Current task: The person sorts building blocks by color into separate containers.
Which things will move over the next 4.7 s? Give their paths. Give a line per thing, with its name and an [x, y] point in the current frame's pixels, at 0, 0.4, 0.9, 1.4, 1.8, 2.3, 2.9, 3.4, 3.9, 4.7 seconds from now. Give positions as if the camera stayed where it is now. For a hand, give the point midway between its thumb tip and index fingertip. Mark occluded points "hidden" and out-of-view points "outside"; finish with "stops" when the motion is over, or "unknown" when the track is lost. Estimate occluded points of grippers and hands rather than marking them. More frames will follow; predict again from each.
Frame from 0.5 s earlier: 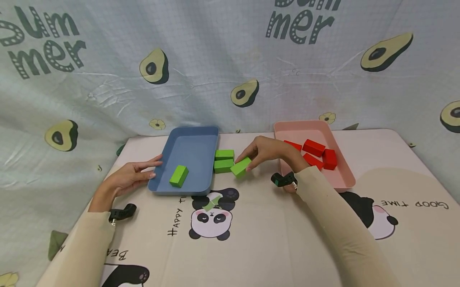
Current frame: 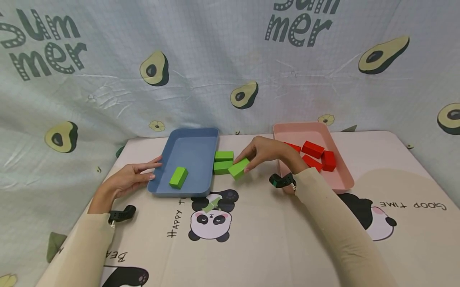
green rectangular block: [239, 168] [236, 168] [233, 170] [229, 171] [223, 171] [219, 171] [213, 170] [207, 169] [204, 170] [201, 171]
right hand: [237, 168] [234, 168] [231, 170] [227, 170] [221, 170] [217, 170] [211, 169] [205, 168] [202, 169] [199, 170]

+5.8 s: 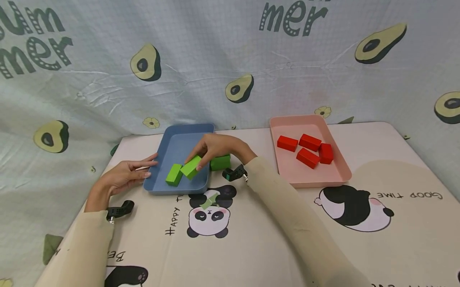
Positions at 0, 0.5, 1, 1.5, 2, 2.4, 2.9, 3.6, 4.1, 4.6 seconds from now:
green rectangular block: [191, 167] [189, 169] [186, 169] [184, 169] [183, 167] [181, 166] [186, 168] [191, 168] stops
right hand: [189, 167] [186, 169] [182, 168] [180, 168] [178, 166] [177, 165] [181, 167] [193, 149] [211, 145] [219, 151]

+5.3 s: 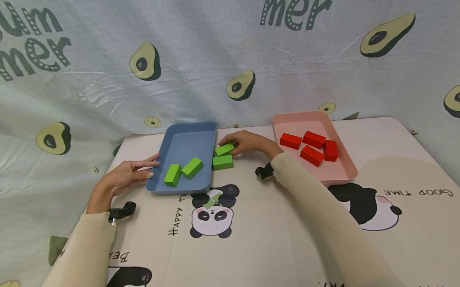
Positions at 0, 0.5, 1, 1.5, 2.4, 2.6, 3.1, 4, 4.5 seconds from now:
green rectangular block: [225, 149] [226, 148] [228, 146] [227, 147] [229, 152] [229, 153] [225, 154] [221, 157] [218, 159]
right hand: [222, 150] [222, 150] [225, 148] [222, 149] [224, 153] [224, 154] [221, 155] [217, 158] [214, 160]

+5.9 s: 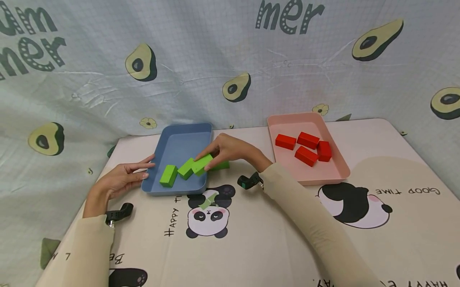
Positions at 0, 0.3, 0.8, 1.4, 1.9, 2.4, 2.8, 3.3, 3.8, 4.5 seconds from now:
green rectangular block: [187, 168] [187, 168] [187, 168] [187, 168] [187, 168] [179, 159] stops
green rectangular block: [202, 165] [200, 165] [193, 168] [192, 172] [190, 173] [187, 168] [185, 166] [183, 166] [179, 170] [184, 177]
right hand: [198, 166] [195, 166] [189, 169] [187, 174] [187, 174] [184, 168] [182, 166] [180, 166] [175, 170] [178, 170]

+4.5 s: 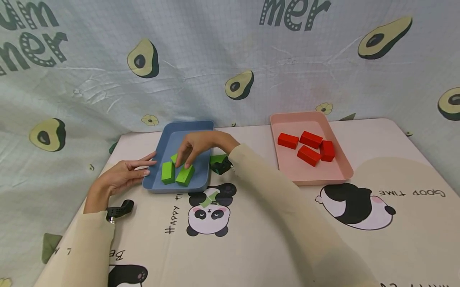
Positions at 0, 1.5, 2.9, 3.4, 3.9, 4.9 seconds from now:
green rectangular block: [218, 160] [221, 162] [225, 165] [227, 164] [228, 166] [215, 163]
right hand: [179, 168] [220, 160] [222, 162] [226, 162] [226, 164] [211, 163]

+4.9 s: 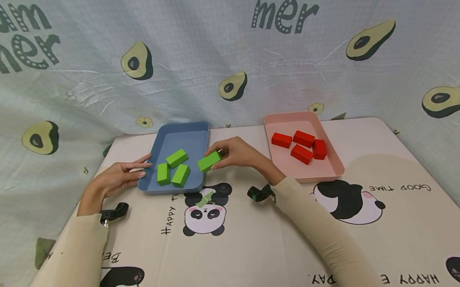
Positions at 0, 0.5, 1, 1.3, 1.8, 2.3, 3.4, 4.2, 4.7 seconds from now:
green rectangular block: [209, 162] [203, 160] [202, 157] [201, 156] [200, 154] [200, 154] [190, 154] stops
right hand: [206, 163] [200, 162] [198, 159] [198, 157] [196, 156] [195, 156] [187, 155] stops

